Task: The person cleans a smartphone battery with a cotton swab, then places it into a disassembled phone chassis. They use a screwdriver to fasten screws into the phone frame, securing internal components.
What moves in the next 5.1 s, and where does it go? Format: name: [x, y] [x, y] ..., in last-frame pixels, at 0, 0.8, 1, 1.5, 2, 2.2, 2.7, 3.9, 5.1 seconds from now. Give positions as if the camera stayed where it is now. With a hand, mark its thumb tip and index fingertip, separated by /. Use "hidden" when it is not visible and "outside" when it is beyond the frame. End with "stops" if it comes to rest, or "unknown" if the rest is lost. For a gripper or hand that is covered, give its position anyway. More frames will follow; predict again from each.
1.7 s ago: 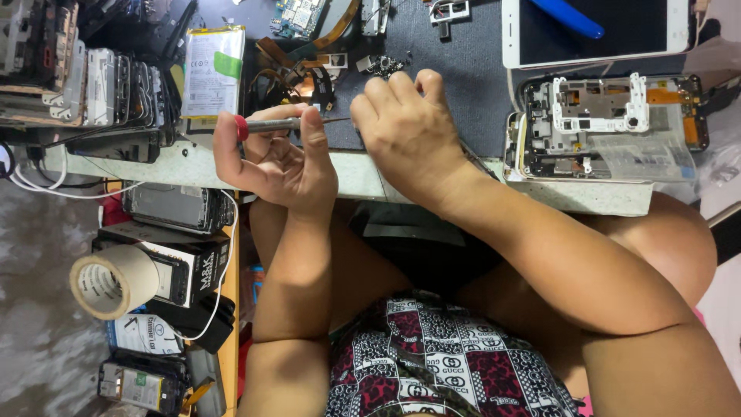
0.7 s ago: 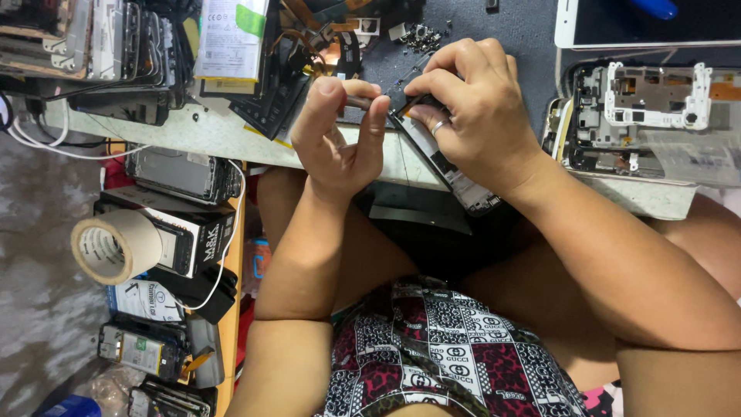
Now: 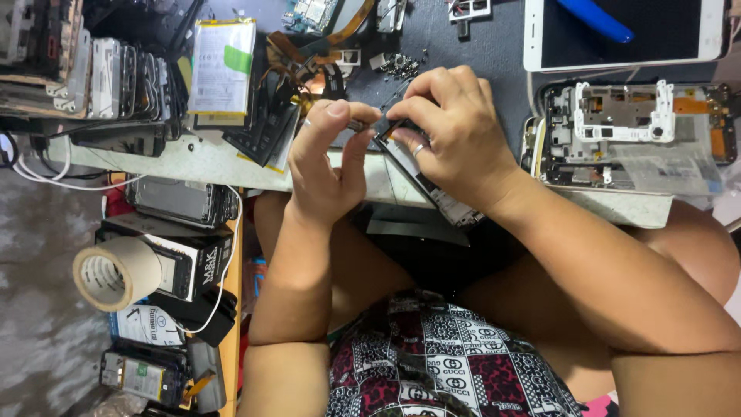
silver precision screwdriver with red cap: [357, 125] [366, 115] [358, 119] [363, 117] [356, 122] [364, 119] [351, 111] [328, 122] [314, 128]
left hand: [367, 127]/[338, 104] [377, 122]/[352, 95] [379, 115]/[350, 85] [376, 124]/[351, 99] [384, 113]/[347, 84] [379, 126]/[355, 99] [382, 119]/[334, 86] [362, 123]/[298, 101] [343, 122]/[268, 119]
right hand: [397, 138]/[396, 118] [397, 133]/[398, 113] [398, 135]/[398, 114] [398, 135]/[399, 115] [397, 136]/[399, 116] [397, 134]/[399, 115] [399, 134]/[400, 115] [394, 135]/[396, 116] [373, 134]/[380, 134]

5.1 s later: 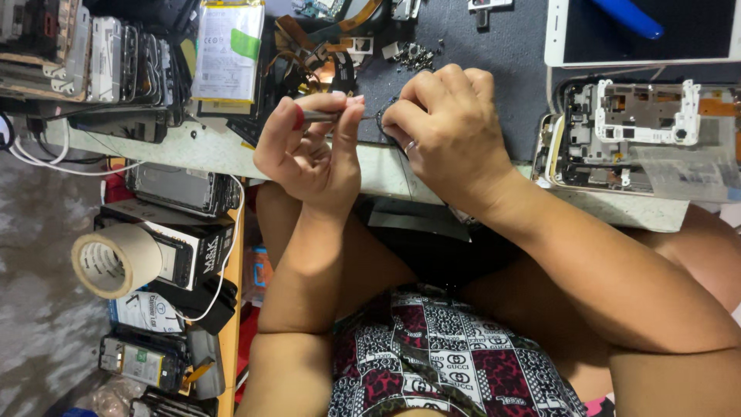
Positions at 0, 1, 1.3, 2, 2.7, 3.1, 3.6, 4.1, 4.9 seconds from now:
silver precision screwdriver with red cap: [328, 117] [322, 106] [331, 107] [323, 123] [347, 114] [365, 111] [377, 79] [355, 83] [360, 94]
left hand: [357, 112]/[282, 105] [357, 108]/[279, 91] [363, 107]/[288, 86] [358, 121]/[280, 115] [376, 115]/[310, 106] [388, 111]/[341, 100] [391, 87]/[367, 55] [381, 90]/[321, 62] [385, 95]/[335, 67]
right hand: [387, 125]/[394, 126] [395, 153]/[409, 74] [396, 149]/[408, 76] [399, 146]/[408, 77] [395, 147]/[408, 78] [398, 149]/[412, 79] [396, 155]/[408, 79] stops

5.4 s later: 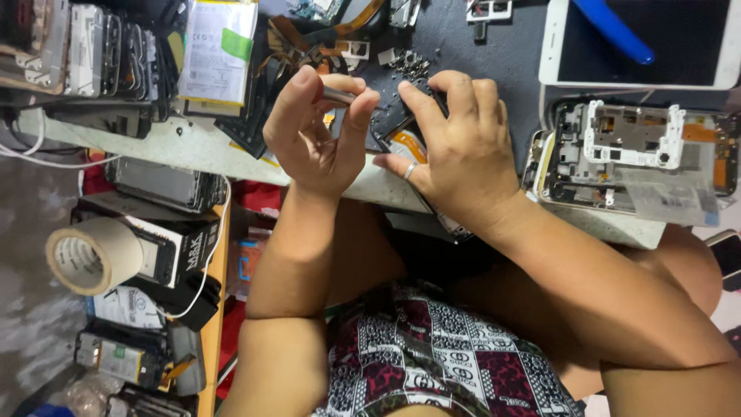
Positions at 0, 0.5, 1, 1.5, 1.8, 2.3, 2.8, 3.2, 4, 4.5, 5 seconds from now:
silver precision screwdriver with red cap: [339, 96] [344, 96] [346, 99] [347, 102] [353, 100] [354, 103] [363, 162] [372, 155] [342, 170] [332, 167] [351, 181]
left hand: [368, 101]/[303, 75] [373, 99]/[311, 75] [374, 100]/[316, 81] [373, 101]/[319, 80] [379, 102]/[333, 73] [379, 104]/[334, 75] [379, 166]/[362, 159] [376, 172]/[374, 170] [361, 163]/[336, 168] [352, 161]/[327, 160] [381, 175]/[333, 164]
right hand: [384, 165]/[406, 88] [388, 163]/[405, 91] [386, 163]/[405, 89] [385, 164]/[404, 90] [386, 163]/[403, 91] [386, 163]/[406, 94] [392, 152]/[405, 102] [395, 150]/[397, 114] [379, 112]/[387, 108] [459, 83]/[479, 87] [428, 173]/[439, 148]

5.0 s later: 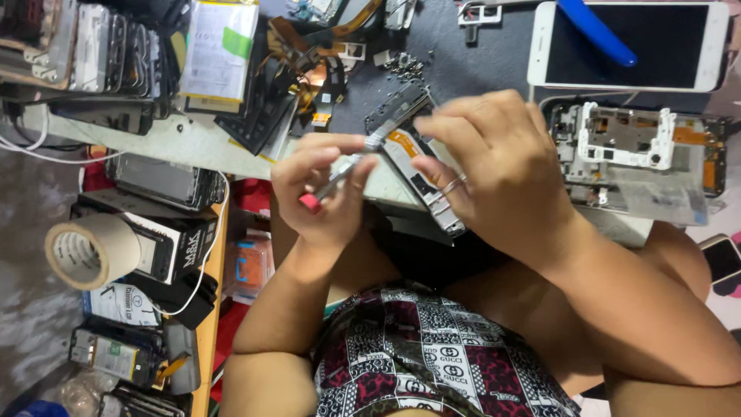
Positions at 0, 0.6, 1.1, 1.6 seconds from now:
left hand: [379, 162]/[332, 147] [504, 131]/[498, 120] [454, 49]/[451, 40] [366, 26]/[361, 19]
right hand: [425, 161]/[436, 135] [716, 72]/[701, 34] outside unknown

